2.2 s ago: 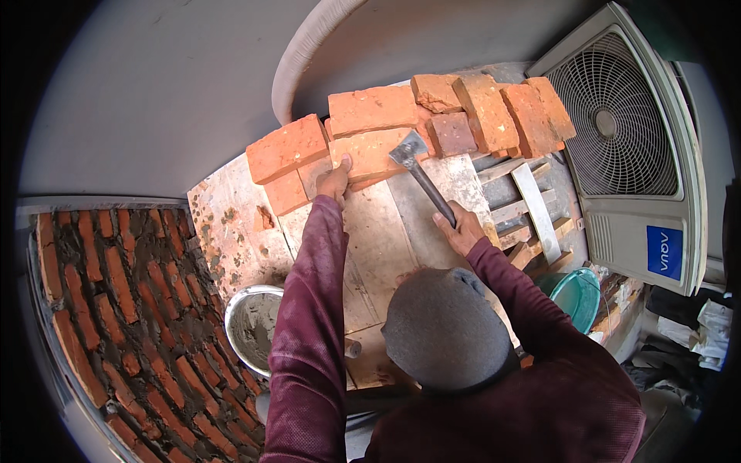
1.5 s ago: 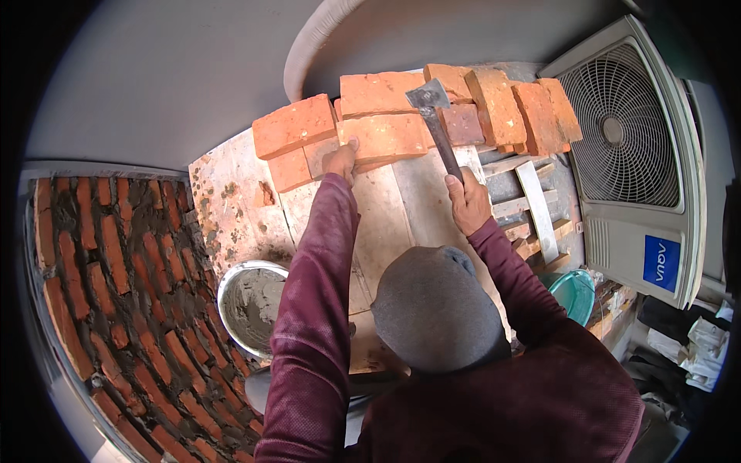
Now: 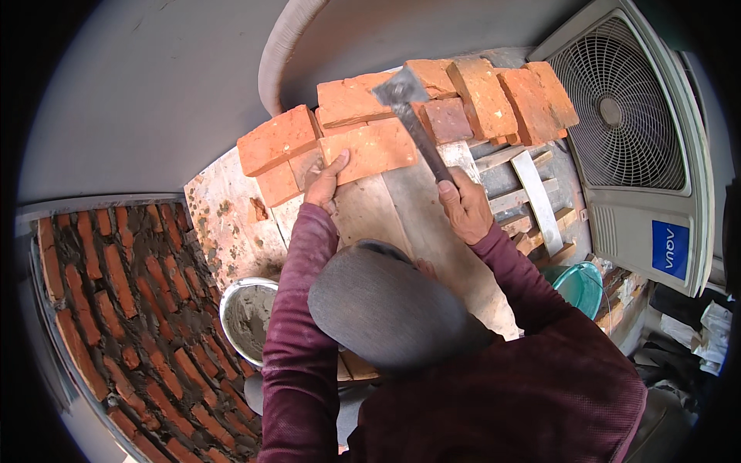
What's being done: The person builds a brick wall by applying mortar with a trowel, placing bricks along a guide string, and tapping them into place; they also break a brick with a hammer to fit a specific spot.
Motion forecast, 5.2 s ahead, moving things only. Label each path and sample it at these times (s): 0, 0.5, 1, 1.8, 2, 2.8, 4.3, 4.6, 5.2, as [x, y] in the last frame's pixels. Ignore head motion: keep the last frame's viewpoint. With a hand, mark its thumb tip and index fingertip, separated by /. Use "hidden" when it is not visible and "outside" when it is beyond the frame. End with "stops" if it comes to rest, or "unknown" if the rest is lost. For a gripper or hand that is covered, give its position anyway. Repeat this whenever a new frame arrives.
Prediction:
metal brick hammer: [417, 127] [387, 142] [418, 172] hidden hidden hidden hidden hidden hidden
pale orange brick: [361, 153] [323, 154] [274, 192] [307, 170] hidden hidden hidden hidden hidden
orange half brick with white spot: hidden [399, 140] [399, 140] [393, 155] [391, 159] outside outside hidden outside
left hand: [343, 150]/[340, 151] [301, 148]/[310, 151] [262, 195]/[271, 192] [309, 148]/[309, 146] [242, 323]/[246, 303] outside outside outside outside
right hand: [444, 183]/[443, 186] [416, 181]/[422, 180] [430, 211]/[435, 206] [463, 161]/[466, 156] [418, 133]/[409, 120] outside outside unknown

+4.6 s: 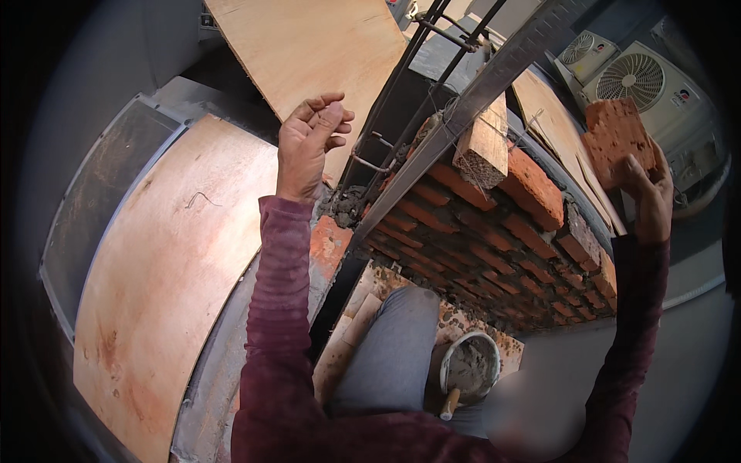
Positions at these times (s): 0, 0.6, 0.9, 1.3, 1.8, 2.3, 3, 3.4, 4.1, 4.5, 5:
orange half brick with white spot: [618, 141] [508, 231] [485, 262] [523, 262] [484, 192] [479, 175] [483, 176] [427, 244] [435, 343] [427, 339] [444, 319]
whole red-orange brick: [533, 188] [533, 188] [533, 188] [533, 188] [533, 188] [533, 188] [533, 188] [539, 191] [515, 177] stops
left hand: [334, 105]/[338, 98] [496, 262]/[483, 230] [469, 272]/[461, 250] [503, 263]/[493, 255] [426, 167]/[435, 172] [415, 130]/[428, 147] [426, 160]/[432, 154] [393, 261]/[390, 237] [411, 358]/[412, 332] [406, 359]/[407, 331] [427, 350]/[417, 322]
right hand: [626, 156]/[630, 132] [529, 238]/[533, 230] [506, 286]/[514, 245] [501, 294]/[537, 261] [450, 214]/[482, 187] [442, 186]/[478, 179] [429, 190]/[476, 180] [503, 220]/[539, 188] [518, 205]/[525, 156] [522, 199]/[524, 158] [524, 200]/[524, 157]

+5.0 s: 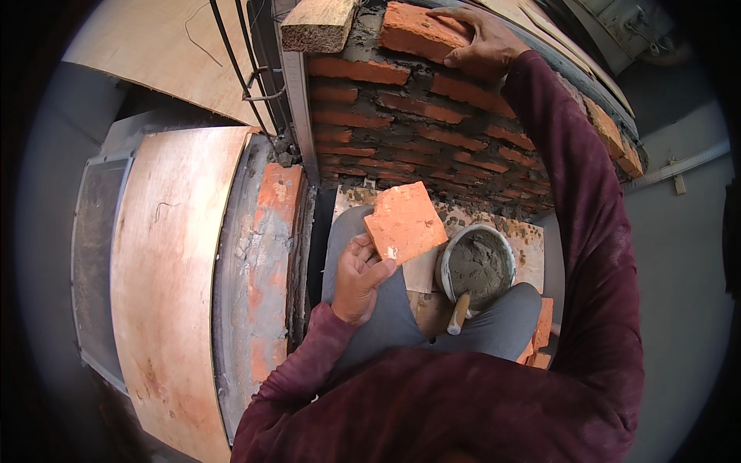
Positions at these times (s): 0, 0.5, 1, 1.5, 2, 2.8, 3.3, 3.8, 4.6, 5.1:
orange half brick with white spot: [405, 222] [404, 231] [396, 232] [387, 227] [383, 158] [366, 30] [360, 23] [392, 25] hidden hidden
whole red-orange brick: [428, 35] [430, 36] [457, 55] [522, 220] [504, 264] [566, 282] hidden hidden hidden hidden
left hand: [390, 263]/[378, 234] [386, 269]/[376, 238] [377, 272]/[368, 237] [371, 262]/[362, 227] [371, 188]/[361, 169] [370, 29]/[360, 38] [348, 34]/[352, 43] [323, 61]/[262, 49] [307, 39]/[277, 8] [249, 24]/outside
right hand: [452, 58]/[432, 14] [452, 58]/[432, 15] [478, 99]/[461, 39] [524, 245]/[531, 209] [511, 279]/[519, 265] [449, 87]/[457, 60] [369, 39]/[383, 18] [392, 37]/[401, 13] [392, 42]/[395, 23] [389, 35]/[385, 20]

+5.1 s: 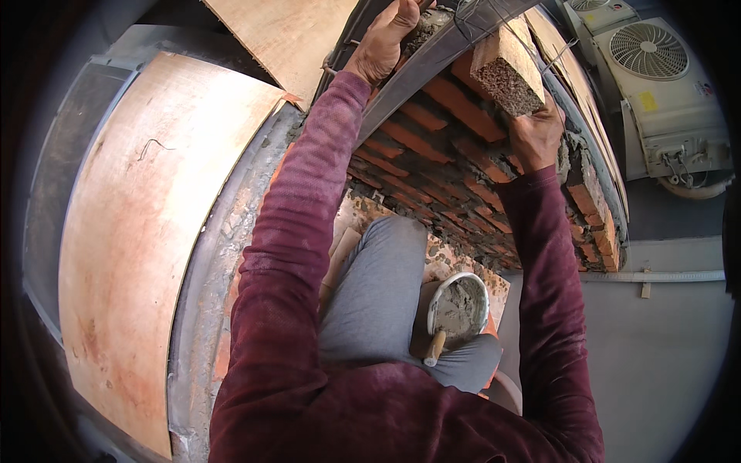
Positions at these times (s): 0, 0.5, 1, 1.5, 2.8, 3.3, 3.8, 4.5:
orange half brick with white spot: hidden hidden hidden [471, 23] [466, 61] [457, 52] [449, 41] [476, 59]
left hand: outside [436, 15]/outside [462, 69]/outside [454, 62]/outside outside outside outside outside
right hand: [508, 93]/[510, 75] [505, 86]/[508, 71] [506, 89]/[520, 85] [511, 97]/[519, 82] [475, 73]/[477, 62] [474, 60]/[473, 50] [469, 61]/[465, 48] [479, 73]/[476, 62]

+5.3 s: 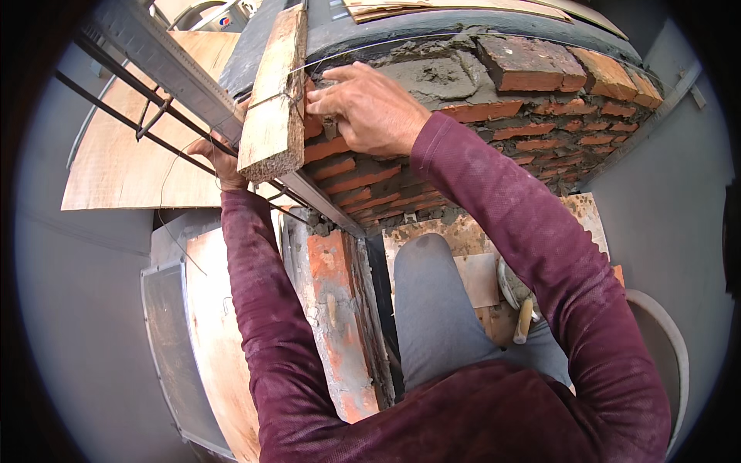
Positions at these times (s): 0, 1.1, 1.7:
orange half brick with white spot: [311, 110] [290, 110] [297, 106]
left hand: [185, 144]/[223, 101] [306, 138]/[264, 113] [295, 144]/[286, 110]
right hand: [347, 111]/[313, 100] [604, 248]/[605, 228] [295, 129]/[294, 61]

